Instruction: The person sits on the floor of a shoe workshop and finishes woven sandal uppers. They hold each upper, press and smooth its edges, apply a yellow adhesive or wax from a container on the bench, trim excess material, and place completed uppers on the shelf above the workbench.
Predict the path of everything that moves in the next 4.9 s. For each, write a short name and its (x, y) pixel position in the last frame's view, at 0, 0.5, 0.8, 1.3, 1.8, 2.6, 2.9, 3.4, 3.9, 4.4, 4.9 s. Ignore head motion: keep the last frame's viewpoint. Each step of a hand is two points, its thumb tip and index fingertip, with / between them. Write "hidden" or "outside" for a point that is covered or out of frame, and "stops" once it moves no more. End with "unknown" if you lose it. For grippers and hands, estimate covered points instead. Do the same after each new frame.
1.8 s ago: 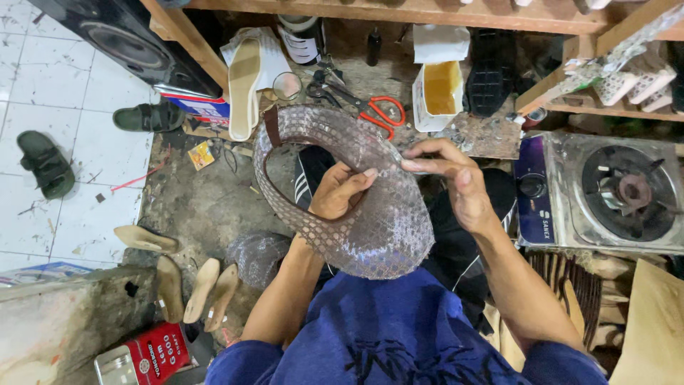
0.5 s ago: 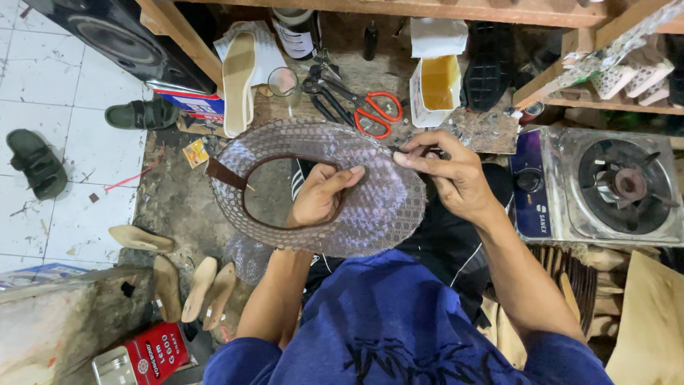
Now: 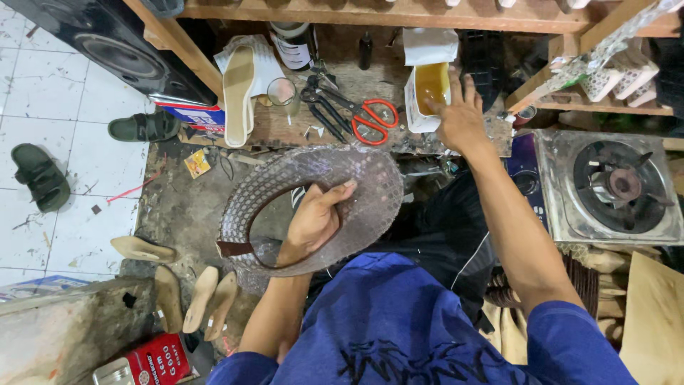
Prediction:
brown woven sandal upper: (321, 205) (335, 207) (326, 204) (314, 203) (309, 201) (328, 209) (332, 205) (339, 203) (325, 191) (320, 194) (331, 183)
left hand: (349, 185)/(358, 171) (373, 192)/(386, 169) (359, 186)/(371, 167) (336, 175)/(347, 164) (326, 166)/(336, 154) (352, 197)/(357, 185) (355, 187)/(359, 177) (361, 186)/(364, 170) (352, 172)/(357, 170) (353, 201)/(355, 185) (377, 184)/(377, 159)
right hand: (445, 118)/(428, 96) (443, 151)/(396, 151) (455, 148)/(390, 156) (445, 170)/(394, 152) (429, 186)/(389, 161) (426, 118)/(432, 106) (441, 127)/(421, 131) (456, 167)/(405, 142) (443, 182)/(399, 168) (422, 116)/(430, 101) (455, 157)/(402, 145)

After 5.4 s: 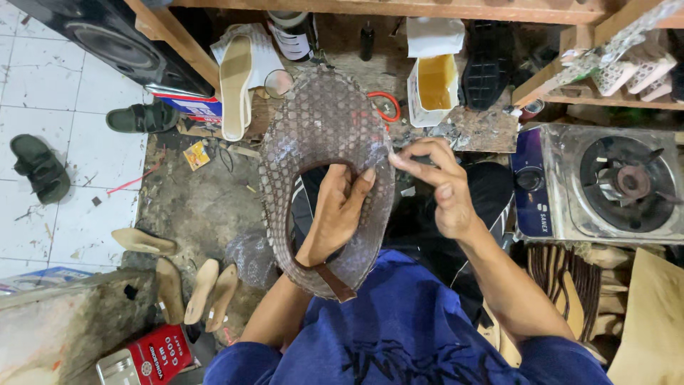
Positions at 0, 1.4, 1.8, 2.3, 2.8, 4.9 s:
brown woven sandal upper: (327, 173) (325, 170) (338, 160) (315, 148) (319, 148) hidden
left hand: (370, 172)/(370, 153) (358, 179)/(350, 157) (367, 165)/(357, 166) (349, 155)/(341, 152) (347, 155)/(333, 141) unknown
right hand: (445, 191)/(394, 165) (430, 108)/(438, 101) (432, 184)/(389, 156) (424, 215)/(380, 186) (414, 207)/(382, 173) unknown

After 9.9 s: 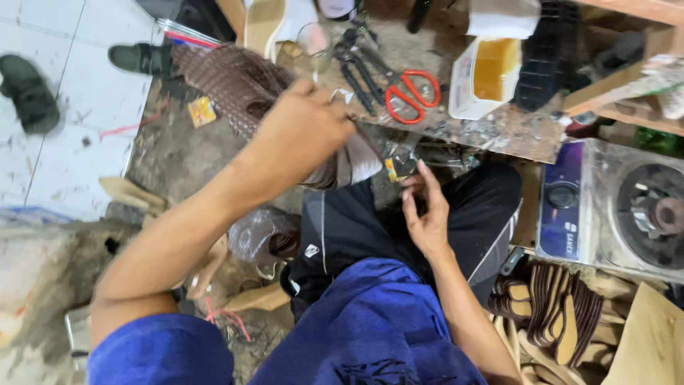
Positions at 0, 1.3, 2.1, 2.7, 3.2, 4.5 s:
stack of brown woven uppers: (256, 102) (366, 103) (382, 89) (396, 46) (405, 58) (405, 58)
left hand: (329, 137)/(333, 136) (409, 130)/(397, 84) (354, 126)/(341, 97) (401, 81)/(394, 75) (430, 113)/(433, 110) outside
right hand: (407, 193)/(422, 163) (387, 162)/(455, 132) (394, 160)/(468, 134) (389, 149)/(456, 110) (444, 131)/(497, 110) (484, 247)/(527, 218)

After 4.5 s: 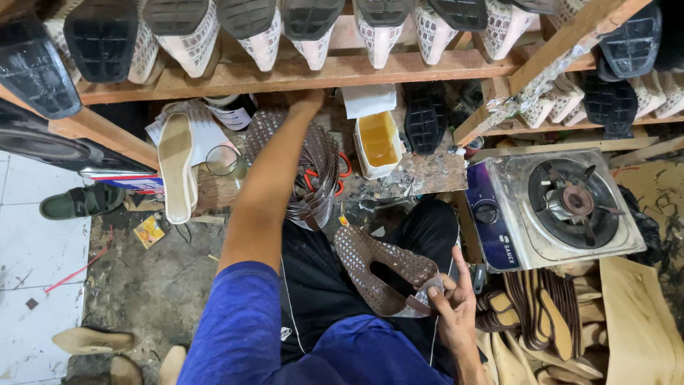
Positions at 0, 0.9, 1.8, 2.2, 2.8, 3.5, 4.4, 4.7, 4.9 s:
brown woven sandal upper: (387, 273) (430, 233) (366, 298) (395, 294) (332, 267) (282, 210) (270, 205) (282, 209) (284, 221)
left hand: (323, 60)/(309, 48) (351, 192)/(345, 173) (334, 305)/(326, 265) (296, 275)/(329, 261) (340, 308)/(344, 275) (321, 259)/(324, 236) (312, 250)/(313, 221) (307, 243)/(305, 213) (302, 241)/(296, 214)
right hand: (430, 288)/(458, 247) (465, 272)/(517, 226) (407, 287)/(460, 242) (447, 250)/(506, 190) (405, 163)/(391, 131) (407, 171)/(390, 169) (374, 247)/(344, 238) (370, 244)/(339, 245) (373, 244)/(338, 243)

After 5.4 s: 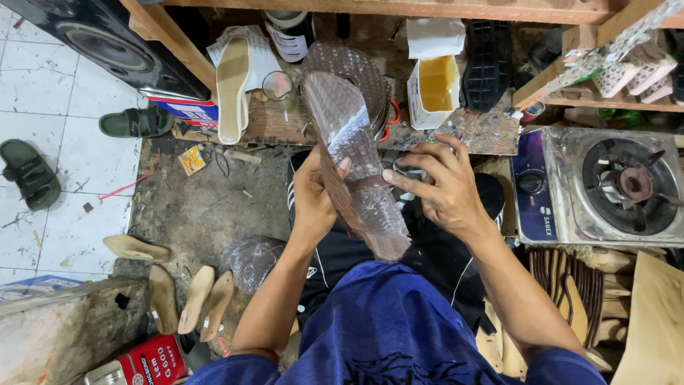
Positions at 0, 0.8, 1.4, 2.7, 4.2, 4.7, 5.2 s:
brown woven sandal upper: (355, 169) (309, 235) (342, 238) (369, 201) (350, 196) (338, 189) (342, 211)
left hand: (347, 162)/(346, 142) (335, 169)/(343, 161) (344, 165)/(368, 172) (374, 183)/(353, 152) (370, 180)/(356, 145) (353, 163)/(338, 143) (362, 177)/(373, 173)
right hand: (420, 187)/(385, 174) (451, 128)/(436, 117) (413, 181)/(385, 163) (390, 174)/(414, 123) (412, 178)/(388, 161) (391, 197)/(397, 154) (410, 179)/(388, 152)

